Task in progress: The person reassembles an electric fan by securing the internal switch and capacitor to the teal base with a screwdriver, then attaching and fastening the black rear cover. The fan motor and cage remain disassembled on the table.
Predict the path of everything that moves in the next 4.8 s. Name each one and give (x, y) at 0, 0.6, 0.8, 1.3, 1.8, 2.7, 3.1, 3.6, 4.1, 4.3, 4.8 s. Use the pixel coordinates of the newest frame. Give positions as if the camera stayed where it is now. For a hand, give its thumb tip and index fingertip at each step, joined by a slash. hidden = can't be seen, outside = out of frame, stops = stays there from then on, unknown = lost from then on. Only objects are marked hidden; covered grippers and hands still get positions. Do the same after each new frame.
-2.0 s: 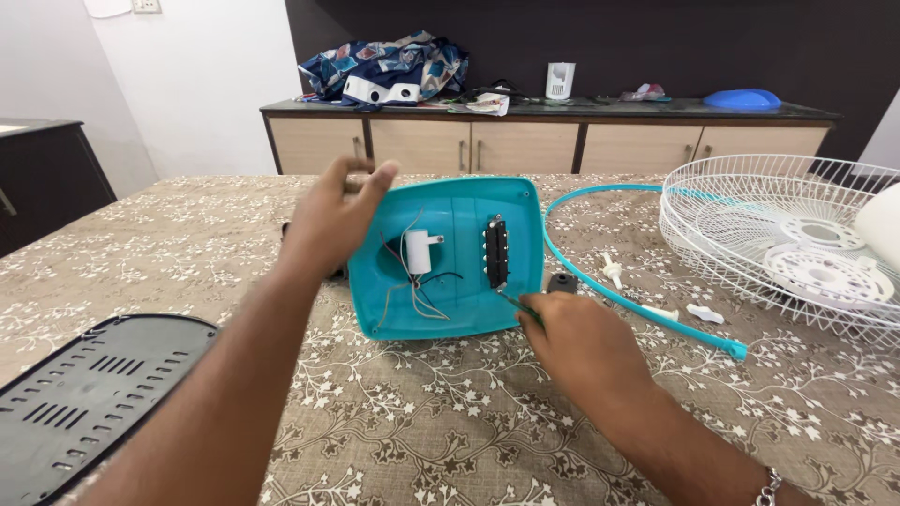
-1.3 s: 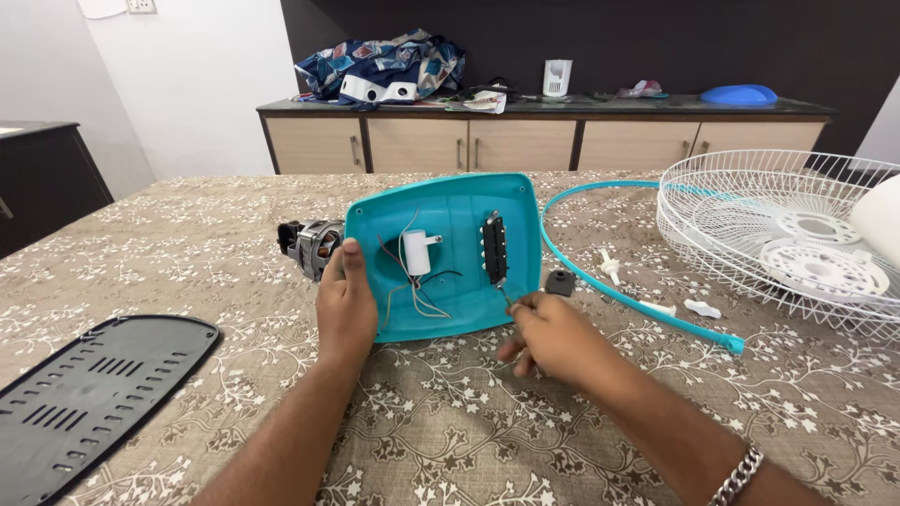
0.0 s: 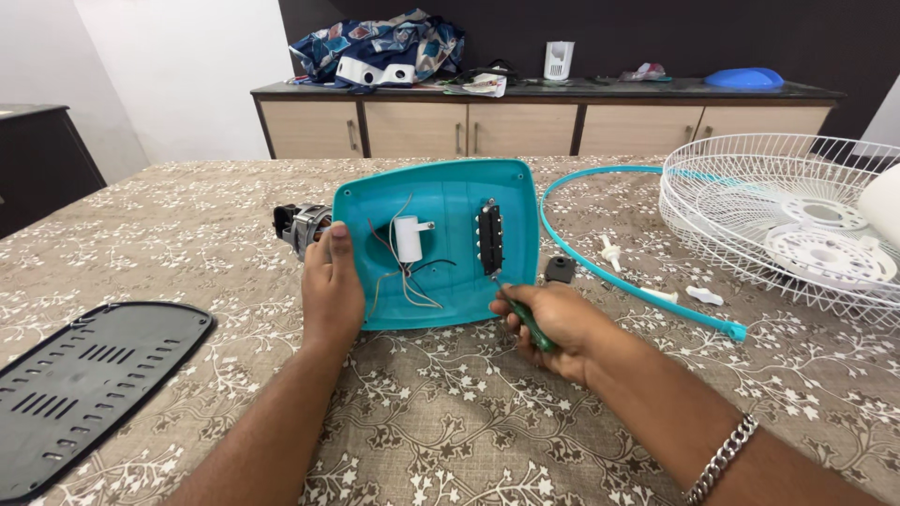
green-handled screwdriver: (523, 316) (525, 319) (522, 317) (531, 307) hidden hidden hidden (537, 301) (507, 280) hidden hidden
left hand: (337, 231)/(351, 237) (342, 230)/(356, 239) (341, 229)/(357, 239) (342, 230)/(356, 240) (342, 230)/(356, 242) (343, 233)/(357, 247) (345, 232)/(356, 244) (353, 233)/(357, 247) (346, 234)/(353, 240) (350, 233)/(355, 236) (366, 234)/(366, 247)
right hand: (512, 290)/(500, 312) (508, 283)/(493, 295) (515, 281)/(500, 297) (509, 280)/(500, 284) (513, 292)/(521, 285) (503, 295)/(524, 307) (509, 287)/(522, 274) (511, 273)/(494, 279) (498, 288)/(514, 275) (514, 289)/(515, 278) (520, 290)/(518, 289)

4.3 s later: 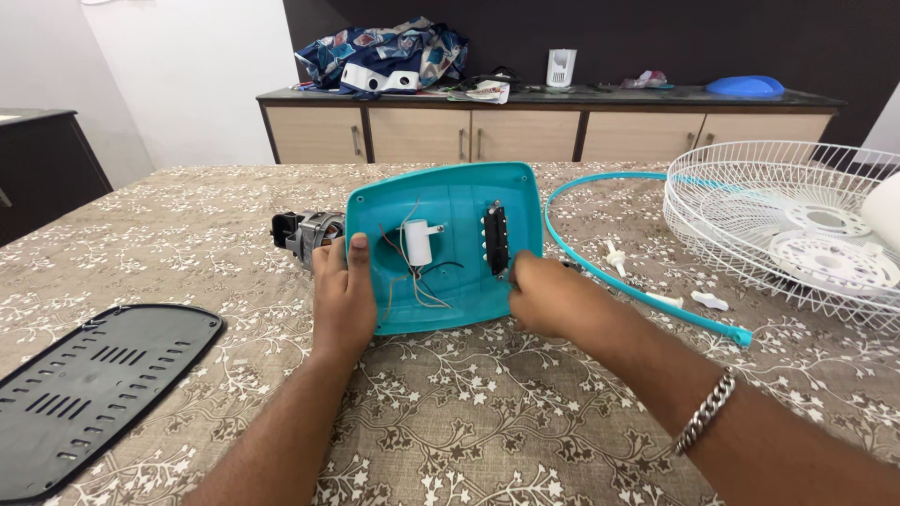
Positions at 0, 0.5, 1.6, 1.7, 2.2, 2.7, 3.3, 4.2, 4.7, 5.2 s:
teal plastic fan base: (444, 247) (453, 251) (454, 250) (451, 250) (447, 244) (442, 252) (446, 248) (424, 251) stops
green-handled screwdriver: hidden hidden (513, 286) (537, 301) hidden hidden (548, 302) (535, 236) (516, 226) (510, 232)
left hand: (358, 239)/(362, 242) (374, 240)/(373, 253) (380, 240)/(372, 252) (379, 240)/(371, 247) (363, 235)/(367, 251) (356, 240)/(362, 252) (370, 241)/(367, 254) (321, 230)/(299, 227) (474, 239)/(457, 193) (469, 247)/(463, 214)
right hand: (518, 296)/(519, 285) (525, 297)/(522, 296) (514, 285)/(514, 296) (510, 281)/(501, 300) (512, 279)/(517, 298) (512, 288)/(514, 282) (518, 280)/(514, 284) (529, 243)/(536, 258) (482, 263)/(515, 254) (478, 258)/(511, 262)

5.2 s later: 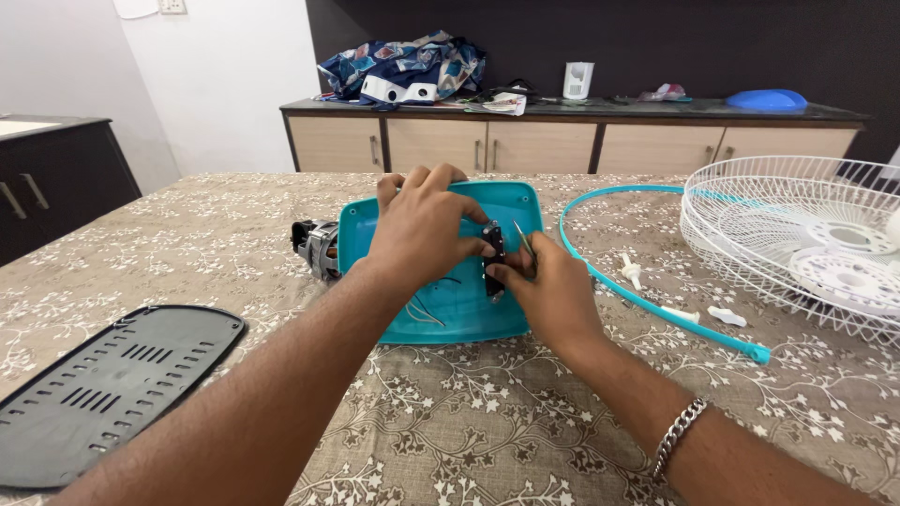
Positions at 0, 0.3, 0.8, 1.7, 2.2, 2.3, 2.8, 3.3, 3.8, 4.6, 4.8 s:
teal plastic fan base: (442, 263) (440, 263) (440, 262) (442, 262) (447, 264) (438, 270) (426, 252) (395, 279) (416, 260) (453, 265) (456, 265)
green-handled screwdriver: (526, 245) (527, 240) (548, 269) (552, 271) (555, 264) (552, 260) (534, 237) (494, 260) (525, 262) (565, 264) (583, 288)
left hand: (485, 259)/(480, 226) (485, 256)/(478, 221) (486, 273)/(472, 245) (481, 274)/(472, 250) (460, 249)/(456, 169) (441, 254)/(446, 183) (406, 227)/(394, 206) (343, 290)/(357, 276) (385, 224)/(360, 179) (385, 280)/(366, 268) (317, 247)/(337, 265)
right hand: (493, 269)/(526, 274) (501, 273)/(536, 272) (509, 273)/(523, 252) (507, 285)/(542, 270) (508, 278)/(523, 251) (498, 286)/(509, 251) (479, 266)/(525, 241) (459, 303)/(490, 274) (469, 281)/(513, 257) (528, 266)/(542, 257) (606, 239)/(582, 261)

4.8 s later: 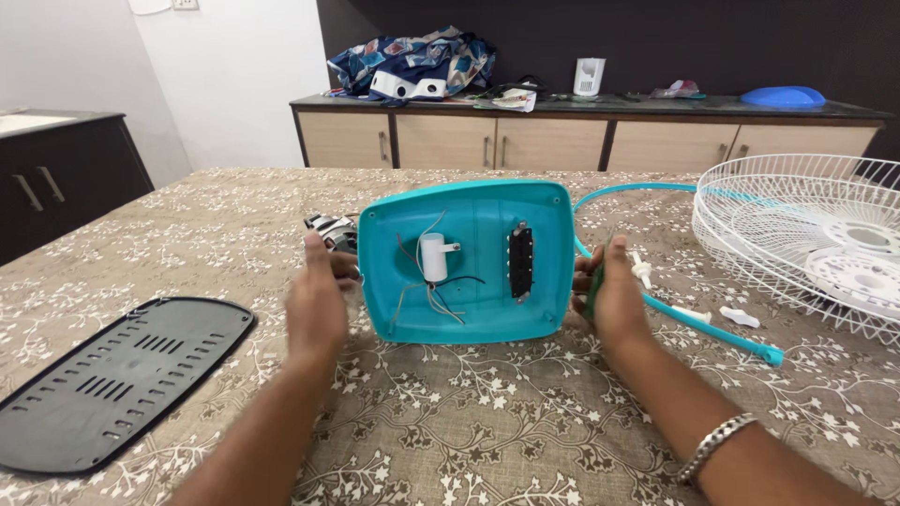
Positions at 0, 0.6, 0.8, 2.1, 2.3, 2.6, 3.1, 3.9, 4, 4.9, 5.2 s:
teal plastic fan base: (465, 261) (465, 261) (465, 261) (456, 248) (456, 242) (450, 248) stops
green-handled screwdriver: (595, 285) (579, 291) (576, 291) hidden hidden hidden (610, 323) stops
black vented cover plate: (134, 365) (139, 379) (140, 373) (399, 441) (402, 429) (402, 429) (402, 429) (440, 417) (452, 414) stops
left hand: (330, 244)/(349, 263) (153, 341)/(90, 329) (158, 336)/(102, 313) (476, 374)/(462, 335) (414, 300)/(422, 289) (360, 295)/(354, 264) (437, 343)/(445, 326) (480, 336)/(471, 328) (485, 333)/(475, 324) (503, 350)/(496, 340) (495, 326)/(486, 324)
right hand: (619, 236)/(594, 258) (593, 296)/(583, 260) (588, 284)/(587, 275) (539, 266)/(554, 257) (532, 263)/(552, 254) (522, 248)/(550, 251) (511, 369)/(473, 365) (528, 353)/(497, 352) (532, 343)/(506, 339) (515, 362)/(524, 352) (522, 364)/(526, 353)

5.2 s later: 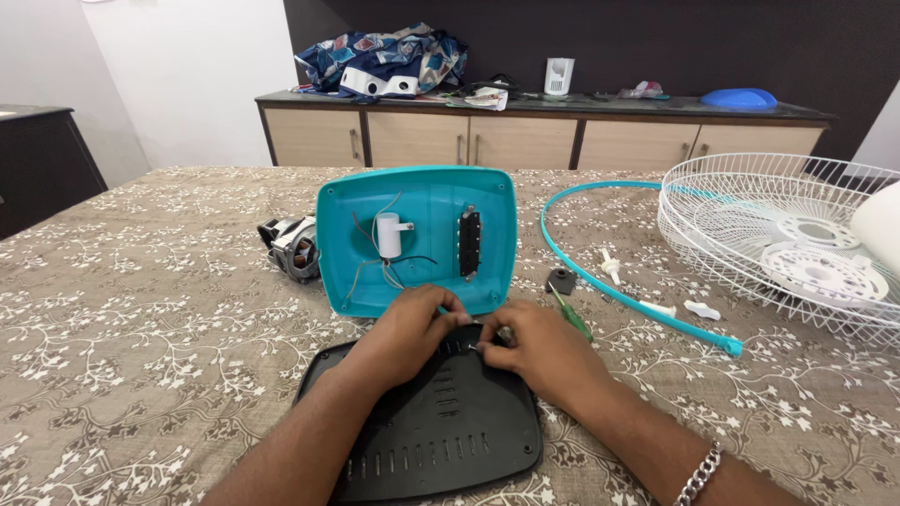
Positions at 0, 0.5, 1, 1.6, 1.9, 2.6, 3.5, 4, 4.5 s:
black vented cover plate: (419, 408) (419, 408) (419, 408) (419, 408) (419, 408) (419, 408) (406, 403) (409, 381) (434, 273)
left hand: (465, 320)/(455, 318) (475, 317)/(475, 292) (483, 337)/(482, 287) (482, 352)/(469, 348) (553, 294)/(550, 290) (510, 317)/(508, 295) (312, 369)/(296, 372) (329, 318)/(329, 314) (277, 200)/(283, 186)
right hand: (491, 357)/(496, 346) (495, 319)/(483, 323) (492, 323)/(488, 335) (600, 315)/(590, 303) (587, 276)/(582, 276) (598, 308)/(592, 296) unknown

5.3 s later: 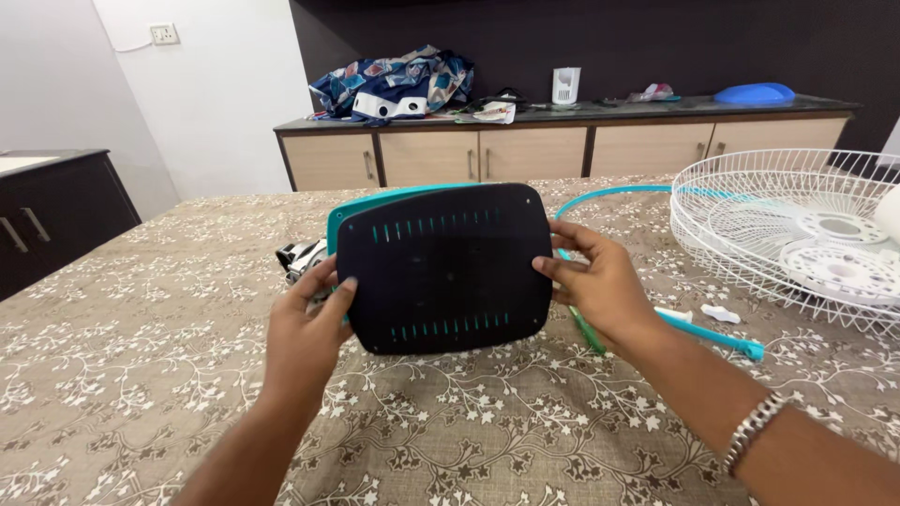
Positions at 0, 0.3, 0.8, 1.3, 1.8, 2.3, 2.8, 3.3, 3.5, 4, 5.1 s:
teal plastic fan base: (401, 197) (401, 197) (401, 197) (417, 187) (420, 193) hidden hidden hidden hidden hidden (421, 192)
black vented cover plate: (446, 268) (434, 258) (424, 257) (428, 260) (438, 269) stops
left hand: (344, 284)/(342, 260) (342, 266)/(334, 250) (334, 268)/(323, 253) (339, 265)/(334, 261) (340, 264)/(337, 266) (332, 223)/(357, 248) (336, 201)/(365, 209) (339, 218)/(354, 210) (350, 230)/(346, 210) (334, 213)/(358, 230) (394, 345)/(331, 244)
right hand: (538, 262)/(541, 225) (524, 254)/(532, 227) (521, 248)/(523, 229) (511, 240)/(525, 227) (508, 246)/(504, 238) (497, 326)/(507, 243) (518, 335)/(511, 277) (507, 296)/(513, 250) (516, 244)/(527, 238) (527, 175)/(497, 193) (501, 341)/(537, 219)

